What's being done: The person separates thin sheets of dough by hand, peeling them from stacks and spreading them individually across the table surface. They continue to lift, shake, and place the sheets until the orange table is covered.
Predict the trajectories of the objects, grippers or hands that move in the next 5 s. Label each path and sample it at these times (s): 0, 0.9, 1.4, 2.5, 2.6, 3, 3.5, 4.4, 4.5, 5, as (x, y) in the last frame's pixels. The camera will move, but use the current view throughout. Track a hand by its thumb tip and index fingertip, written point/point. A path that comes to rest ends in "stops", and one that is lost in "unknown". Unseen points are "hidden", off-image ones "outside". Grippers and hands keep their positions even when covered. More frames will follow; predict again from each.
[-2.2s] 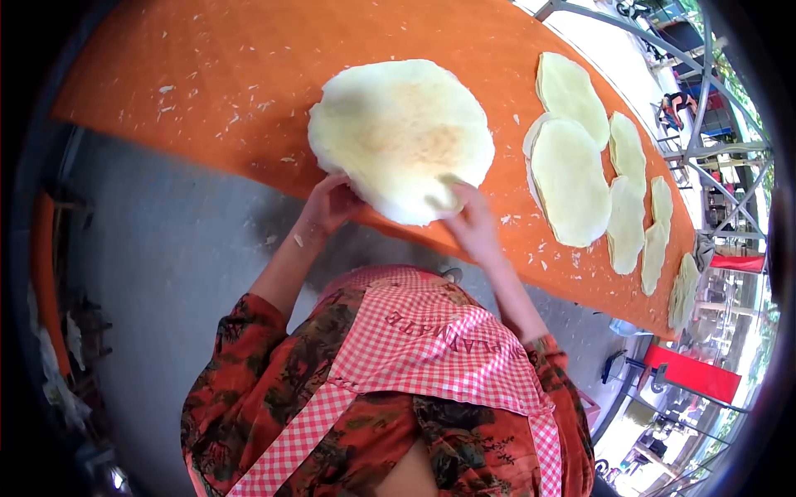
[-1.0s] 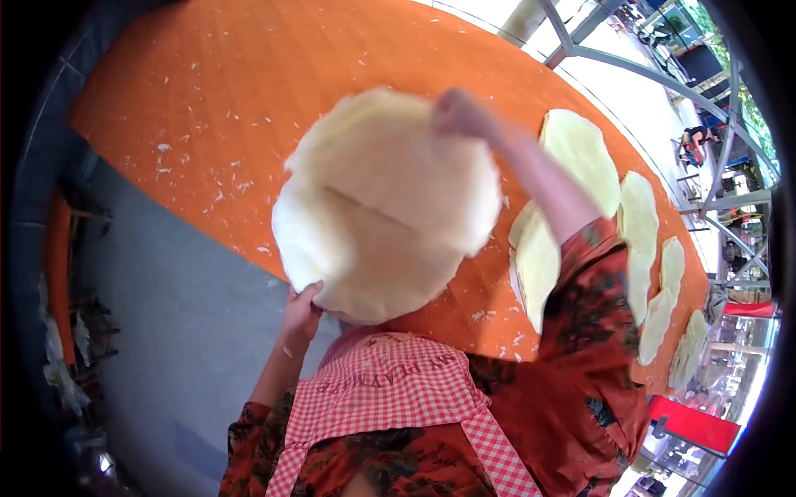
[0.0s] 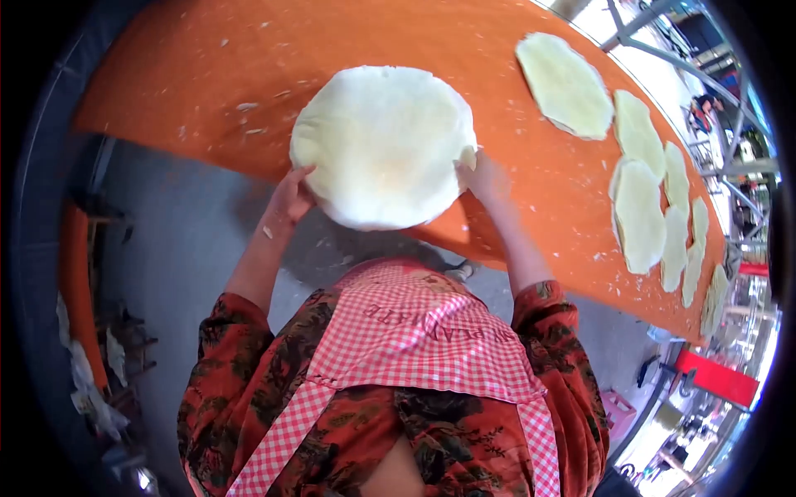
stack of thin dough sheets: (383, 148) (350, 144) (346, 145) (347, 143) (345, 143) (352, 142) (340, 147) (340, 139) (347, 138) (318, 112)
pale round dough sheets: hidden hidden hidden hidden hidden hidden (509, 115) (533, 155) stops
left hand: (311, 162)/(321, 152) (311, 185)/(303, 161) (307, 185)/(302, 159) (304, 176)/(302, 159) (307, 175)/(300, 157) (306, 178)/(302, 162) (291, 180)/(305, 164) (304, 178)/(308, 157) (313, 177)/(310, 160) (255, 136)/(251, 118)
right hand: (457, 163)/(477, 154) (342, 181)/(346, 173) (340, 183)/(351, 182) (302, 159)/(309, 158) (298, 158)/(309, 156) (310, 158)/(315, 157) (568, 157)/(575, 151) (335, 178)/(339, 174) (334, 180)/(338, 176) outside

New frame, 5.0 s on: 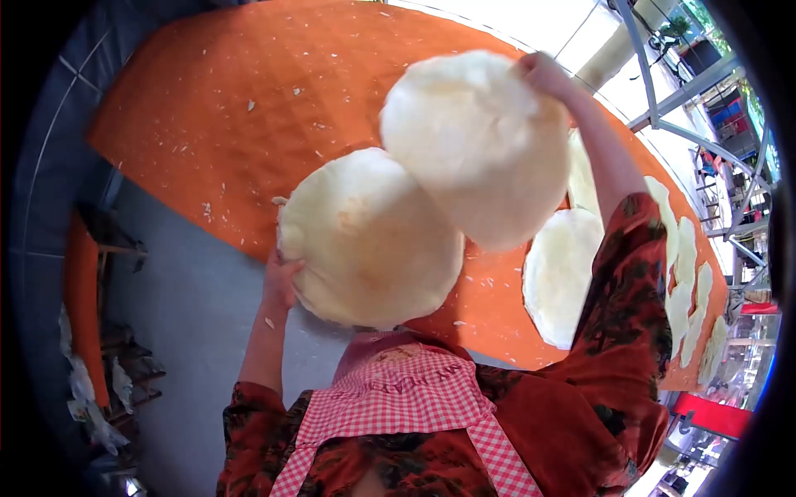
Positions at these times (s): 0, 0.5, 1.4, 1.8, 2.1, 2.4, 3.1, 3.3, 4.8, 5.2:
stack of thin dough sheets: (369, 239) (378, 234) (359, 233) (362, 233) (360, 234) (362, 235) (309, 208) (307, 210) (300, 210) (265, 223)
pale round dough sheets: (479, 147) (485, 121) stops
pale round dough sheets: hidden hidden hidden hidden hidden hidden (350, 211) (431, 224) (437, 250) (437, 250)
left hand: (303, 261)/(296, 235) (253, 236)/(282, 233) (240, 248)/(252, 228) (249, 251)/(258, 227) (247, 253)/(259, 234) (250, 252)/(260, 236) (213, 213)/(219, 203) (201, 213)/(209, 206) (205, 238)/(211, 215) (180, 236)/(182, 219)
right hand: (521, 80)/(517, 74) (293, 280)/(319, 243) (255, 257)/(266, 254) (259, 256)/(269, 250) (270, 248)/(279, 251) (249, 233)/(262, 239) (375, 211)/(378, 210) (494, 258)/(498, 253) (210, 243)/(222, 236) (217, 151)/(226, 145)

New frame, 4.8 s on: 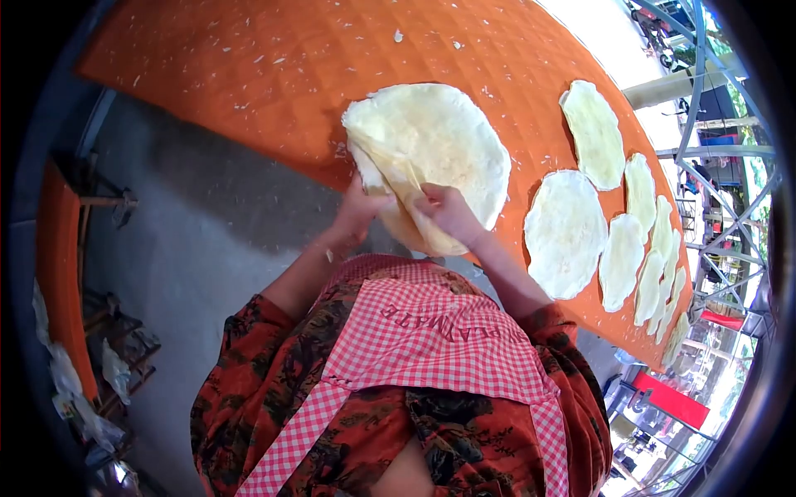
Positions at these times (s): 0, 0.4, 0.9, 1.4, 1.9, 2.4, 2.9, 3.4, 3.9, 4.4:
stack of thin dough sheets: (427, 168) (359, 173) (196, 132) (385, 94) (368, 99) (368, 99) (368, 99) (368, 99) (368, 99) hidden
pale round dough sheets: (593, 134) (593, 134) (593, 134) (593, 134) (595, 137) (645, 104) (503, 142) (501, 143) (466, 139) (446, 104)
pale round dough sheets: hidden (429, 126) (504, 41) stops
pale round dough sheets: hidden hidden hidden hidden hidden hidden hidden hidden (553, 124) (619, 137)
left hand: (389, 195)/(384, 163) (321, 185)/(319, 160) (161, 118)/(141, 91) (477, 188)/(485, 159) (509, 207)/(510, 189) (505, 173)/(500, 167) (471, 149)/(487, 148) (484, 168)/(488, 151) (439, 164)/(433, 148) (427, 76)/(429, 61)
right hand: (415, 206)/(417, 196) (474, 98)/(474, 92) (537, 145)/(534, 143) (562, 239)/(559, 235) (606, 178)/(605, 181) (656, 115)/(655, 112) (484, 191)/(490, 166) (496, 177)/(488, 168) (597, 124)/(592, 120) (605, 210)/(606, 206)

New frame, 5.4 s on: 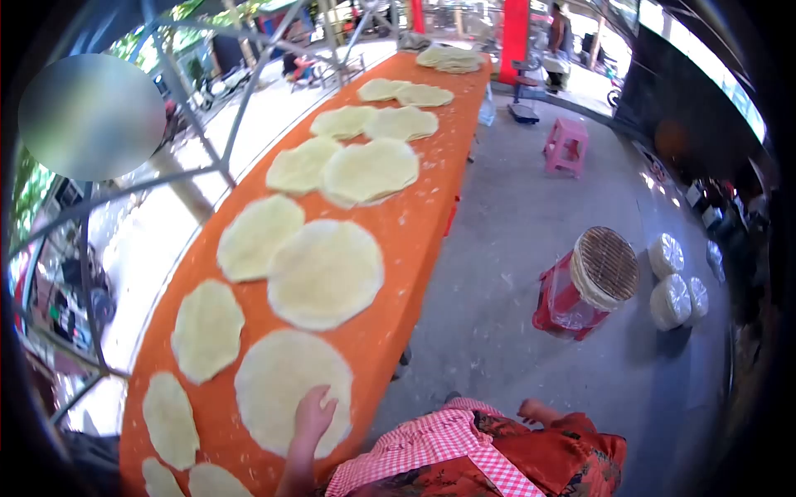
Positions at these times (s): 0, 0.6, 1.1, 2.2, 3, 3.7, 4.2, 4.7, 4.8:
stack of browned dough sheets: (383, 89) (383, 89) (383, 89) (383, 89) (384, 91) (394, 58) (427, 89) stops
left hand: (333, 402)/(325, 390) (429, 274)/(425, 269) (475, 135)/(471, 135) (474, 131)/(458, 124) (491, 107)/(488, 107) (442, 74)/(435, 79) stops
right hand: (516, 413)/(519, 417) (514, 258)/(513, 259) (545, 198)/(545, 198) (475, 90)/(474, 92) (404, 79)/(404, 83) (411, 50)/(410, 50) (448, 82)/(439, 84) (442, 78)/(438, 83) (442, 78)/(438, 82)

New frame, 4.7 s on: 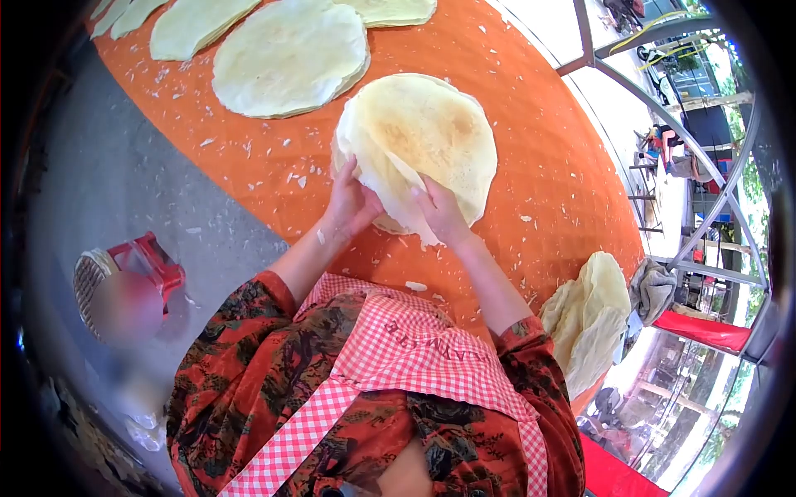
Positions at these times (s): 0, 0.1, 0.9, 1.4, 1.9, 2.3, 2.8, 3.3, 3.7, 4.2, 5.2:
stack of browned dough sheets: (417, 154) (418, 153) (424, 151) (429, 143) (423, 143) (427, 141) (419, 149) (428, 154) (453, 141) (538, 228) (538, 228)
pale round dough sheets: hidden hidden (569, 144) (571, 170) stops
pale round dough sheets: hidden hidden hidden hidden hidden hidden (482, 101) (531, 96) stops
dough sheets with brown spot: (418, 153) (418, 153) (418, 153) (418, 153) (418, 153) (418, 153) (418, 153) (418, 153) (418, 153) (418, 153) (452, 127)
left hand: (356, 153)/(389, 150) (364, 160)/(389, 153) (350, 174)/(367, 163) (394, 169)/(388, 148) (393, 164)/(387, 151) (400, 162)/(395, 154) (343, 178)/(348, 166) (371, 175)/(368, 160) (363, 162)/(373, 158) (323, 183)/(323, 182) (286, 161)/(318, 155)
right hand: (414, 192)/(412, 179) (416, 190)/(414, 178) (614, 185)/(614, 182) (413, 184)/(418, 161) (438, 168)/(429, 166) (417, 174)/(421, 172) (550, 102)/(546, 104) (474, 172)/(487, 153) (444, 170)/(439, 158) (551, 271)/(553, 266) (459, 120)/(462, 103)

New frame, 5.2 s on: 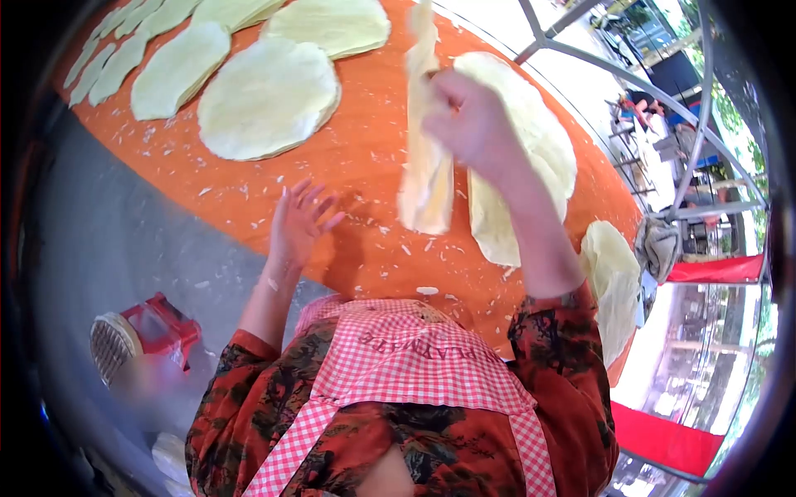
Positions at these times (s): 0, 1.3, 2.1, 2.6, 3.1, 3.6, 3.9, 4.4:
dough sheets with brown spot: (425, 130) (333, 211) (355, 180) (441, 147) stops
pale round dough sheets: hidden (499, 229) (475, 261) stops
stack of thin dough sheets: (269, 98) (269, 98) (269, 98) (269, 98) (269, 98) (268, 100) (267, 40) (263, 135)
left hand: (285, 191)/(313, 182) (270, 230)/(270, 217) (318, 163)/(327, 149) (258, 112)/(270, 115) (239, 139)/(246, 140) (210, 168)/(207, 165) (183, 136)/(194, 130) (206, 154)/(227, 151)
right hand: (428, 120)/(427, 106) (545, 267)/(541, 254) (374, 201)/(385, 190) (459, 158)/(469, 147) (280, 199)/(283, 193) (307, 105)/(315, 101) (255, 9)/(259, 6) (217, 166)/(227, 157)

